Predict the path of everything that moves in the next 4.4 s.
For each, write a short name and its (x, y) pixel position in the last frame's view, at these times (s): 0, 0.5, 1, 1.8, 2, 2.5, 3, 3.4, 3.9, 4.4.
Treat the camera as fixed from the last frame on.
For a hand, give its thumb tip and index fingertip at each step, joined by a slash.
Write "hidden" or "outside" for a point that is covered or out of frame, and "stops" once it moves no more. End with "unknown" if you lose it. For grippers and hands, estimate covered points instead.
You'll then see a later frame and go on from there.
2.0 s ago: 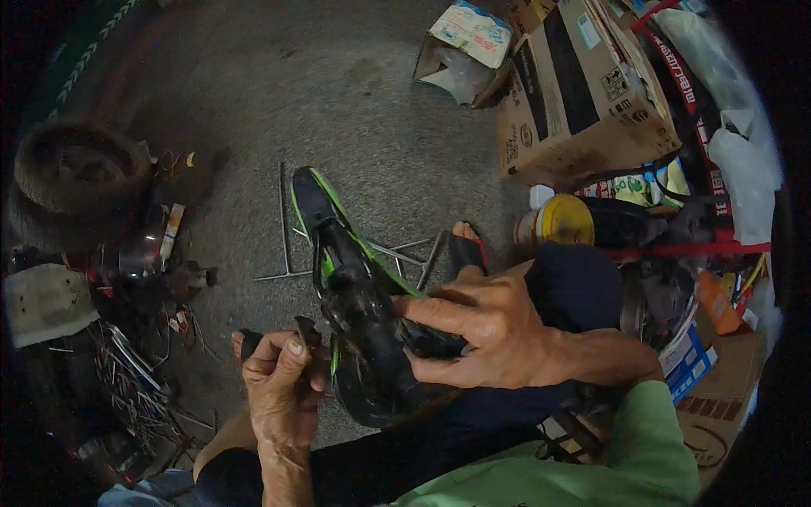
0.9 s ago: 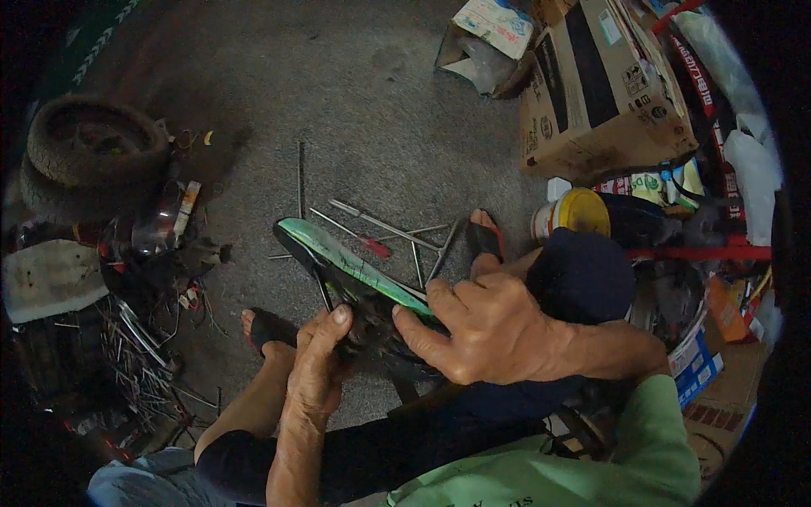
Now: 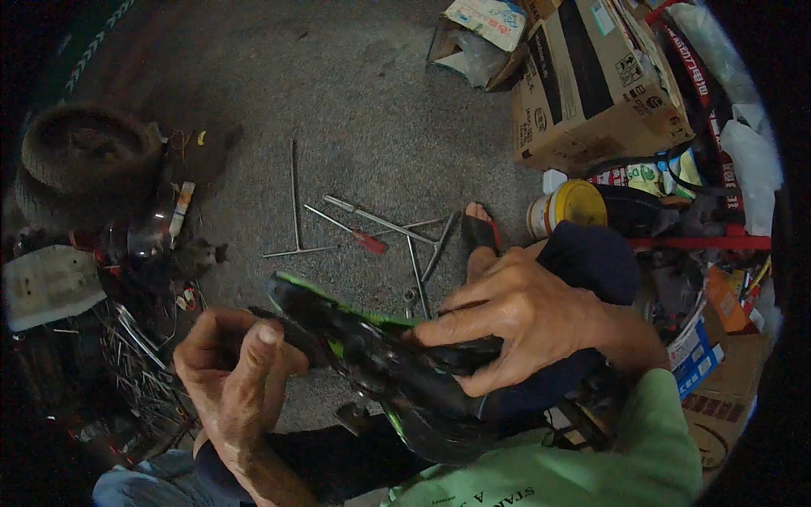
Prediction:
black and green bicycle saddle: (393, 374) (494, 445) (476, 384) (346, 271) (348, 271) (361, 292) (344, 285) (329, 275) (345, 275) (368, 285)
metal bolt with clamp plate: (352, 416) (424, 500) (456, 453) (406, 331) (408, 328) (402, 324) (401, 325) (415, 321) (404, 320) (402, 323)
left hand: (298, 326)/(287, 329) (421, 419)/(441, 396) (412, 435)/(424, 349) (397, 377)/(336, 283) (402, 374)/(338, 284) (412, 384)/(357, 298) (351, 366)/(331, 293) (354, 369)/(301, 295) (343, 349)/(326, 296) (346, 340)/(355, 308)
right hand: (467, 378)/(424, 339) (491, 430)/(445, 411) (463, 320)/(432, 281) (433, 355)/(423, 307) (429, 354)/(427, 310) (420, 343)/(418, 307) (418, 354)/(407, 300) (429, 350)/(422, 303) (429, 348)/(417, 300) (420, 347)/(399, 290)

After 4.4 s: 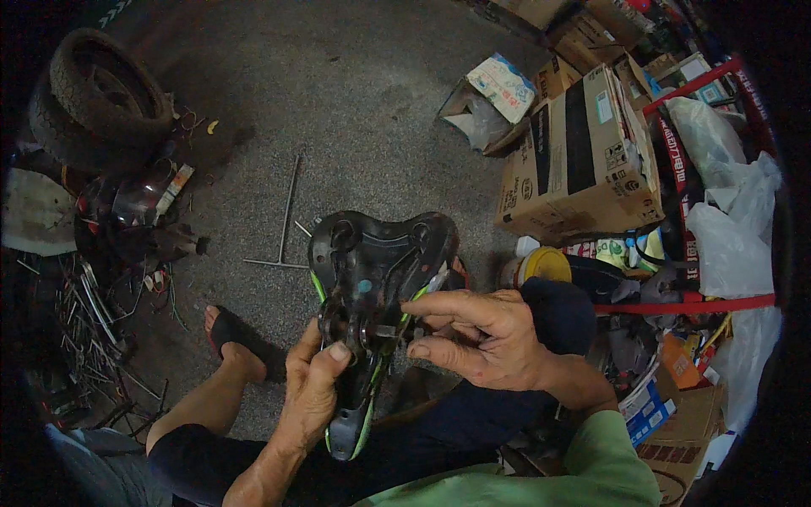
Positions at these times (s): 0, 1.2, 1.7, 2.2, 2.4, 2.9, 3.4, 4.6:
black and green bicycle saddle: (370, 298) (361, 276) (373, 294) (376, 301) (378, 296) (369, 295) (322, 267) (334, 279)
metal bolt with clamp plate: (405, 331) (433, 338) (445, 351) (451, 366) (452, 369) (454, 366) (410, 339) (429, 348)
left hand: (344, 342)/(351, 318) (405, 383)/(326, 311) (385, 376)/(331, 312) (403, 394)/(310, 290) (405, 395)/(360, 313) (403, 396)/(367, 365) (366, 379)/(323, 342) (364, 362)/(339, 351)
right hand: (417, 355)/(409, 301) (429, 293)/(445, 310) (434, 259)/(431, 262) (429, 283)/(421, 285) (431, 288)/(420, 285) (430, 284)/(421, 275) (421, 366)/(404, 307) (431, 366)/(418, 326)

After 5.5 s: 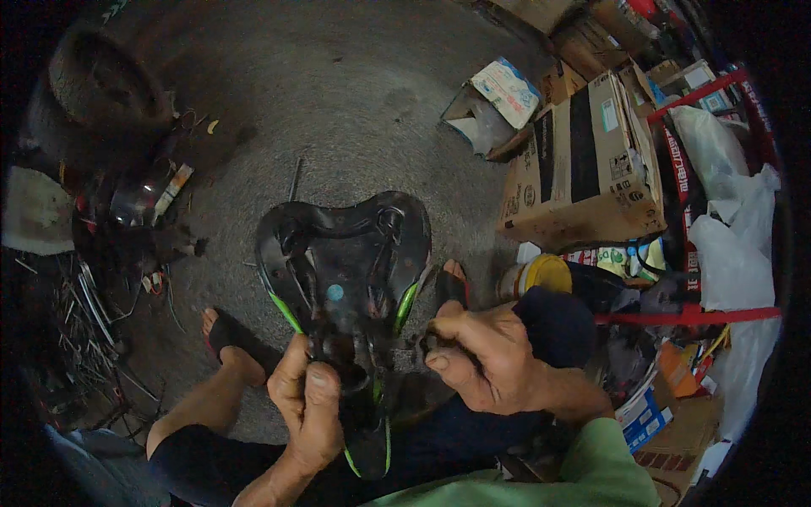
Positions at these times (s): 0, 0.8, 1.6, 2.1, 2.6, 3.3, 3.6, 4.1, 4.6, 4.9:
black and green bicycle saddle: (348, 298) (343, 292) (339, 270) (336, 257) (350, 255) (345, 254) (351, 253) (356, 261) (401, 293) (392, 273)
metal bolt with clamp plate: (423, 351) (424, 332) (441, 312) (450, 301) (463, 303) (466, 295) (472, 289) (463, 293) (462, 312) (466, 310)
left hand: (326, 363)/(337, 358) (362, 374)/(340, 343) (423, 363)/(364, 339) (409, 354)/(369, 334) (445, 380)/(379, 336) (449, 388)/(386, 334) (457, 379)/(398, 326) (434, 364)/(384, 334) (349, 333)/(385, 327) (384, 343)/(386, 328)
right hand: (425, 365)/(429, 330) (438, 329)/(434, 332) (452, 274)/(440, 308) (467, 300)/(438, 300) (469, 287)/(452, 312) (474, 266)/(443, 276) (482, 256)/(442, 273) (477, 261)/(450, 280) (478, 309)/(482, 297) (480, 305)/(471, 296)

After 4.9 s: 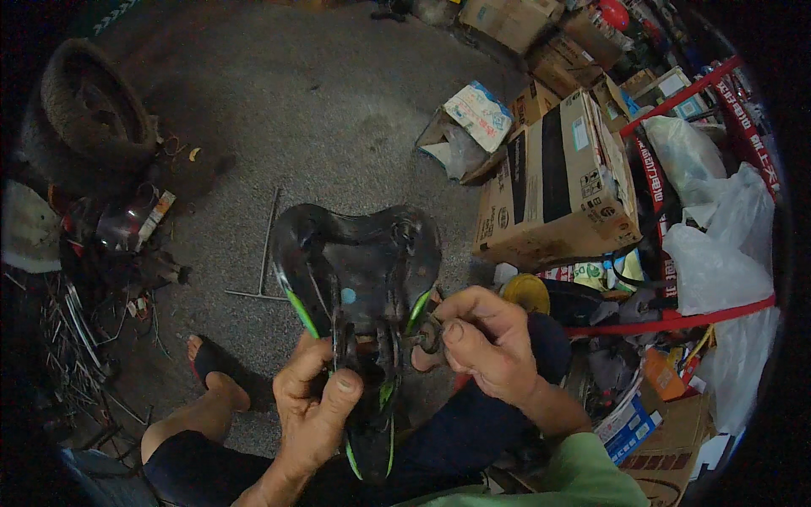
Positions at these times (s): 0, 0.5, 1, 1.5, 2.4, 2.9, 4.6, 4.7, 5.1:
black and green bicycle saddle: (359, 304) (385, 296) (338, 350) (331, 367) (310, 327) (311, 332) (275, 321) (274, 319) (251, 289)
metal bolt with clamp plate: (430, 336) (458, 323) hidden hidden hidden hidden (286, 321) (282, 321) (324, 316)
left hand: (352, 369)/(357, 355) (430, 373)/(404, 347) (362, 396)/(345, 381) (326, 380)/(303, 373) (289, 336)/(291, 351) (263, 310)/(264, 328) (223, 316)/(256, 308) (221, 316)/(254, 307) (275, 363)/(269, 335)
right hand: (443, 332)/(435, 323) (468, 296)/(435, 306) (387, 371)/(368, 375) (371, 370)/(361, 380) (413, 166)/(426, 164) (383, 206)/(389, 206) (317, 340)/(292, 305) (318, 338)/(293, 303) (337, 343)/(327, 300)

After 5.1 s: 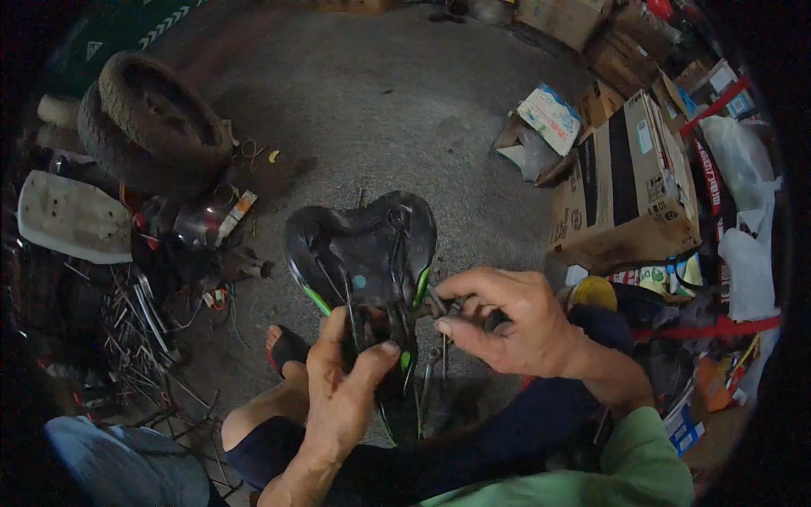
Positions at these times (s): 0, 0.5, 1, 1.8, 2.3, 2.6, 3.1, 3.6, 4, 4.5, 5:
black and green bicycle saddle: (367, 281) (364, 262) (367, 255) (360, 260) (370, 267) (368, 258) (371, 252) (369, 241) (376, 238) (373, 248) (381, 287)
metal bolt with clamp plate: (437, 305) (455, 307) (453, 308) (451, 311) (470, 297) (468, 288) (477, 292) (469, 279) (479, 276) (465, 280) (450, 285)
left hand: (388, 348)/(380, 323) (423, 353)/(385, 307) (430, 364)/(385, 318) (422, 368)/(379, 325) (437, 377)/(395, 323) (440, 367)/(395, 312) (428, 371)/(395, 310) (411, 357)/(385, 306) (430, 362)/(398, 307) (419, 349)/(391, 301) (384, 328)/(386, 290)
right hand: (447, 329)/(441, 292) (447, 330)/(445, 287) (450, 326)/(443, 295) (461, 316)/(437, 298) (488, 292)/(462, 283) (488, 285)/(463, 278) (491, 291)/(471, 280) (484, 263)/(459, 270) (480, 245)/(458, 268) (473, 235)/(446, 287) (465, 267)/(450, 277)

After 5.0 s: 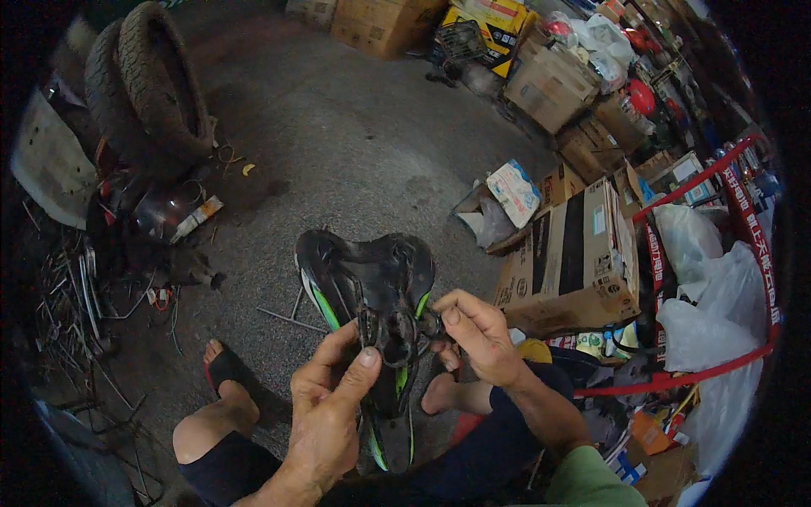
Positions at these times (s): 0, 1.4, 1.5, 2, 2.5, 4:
black and green bicycle saddle: (374, 317) (350, 281) (353, 278) (352, 284) (360, 281) (256, 352)
left hand: (376, 354)/(374, 321) (417, 386)/(370, 337) (418, 388)/(375, 338) (417, 391)/(375, 338) (422, 394)/(380, 342) (213, 389)/(221, 367)
right hand: (448, 310)/(429, 318) (440, 326)/(417, 326) (439, 326)/(416, 324) (437, 335)/(418, 329) (437, 334)/(419, 330) (421, 327)/(425, 332)

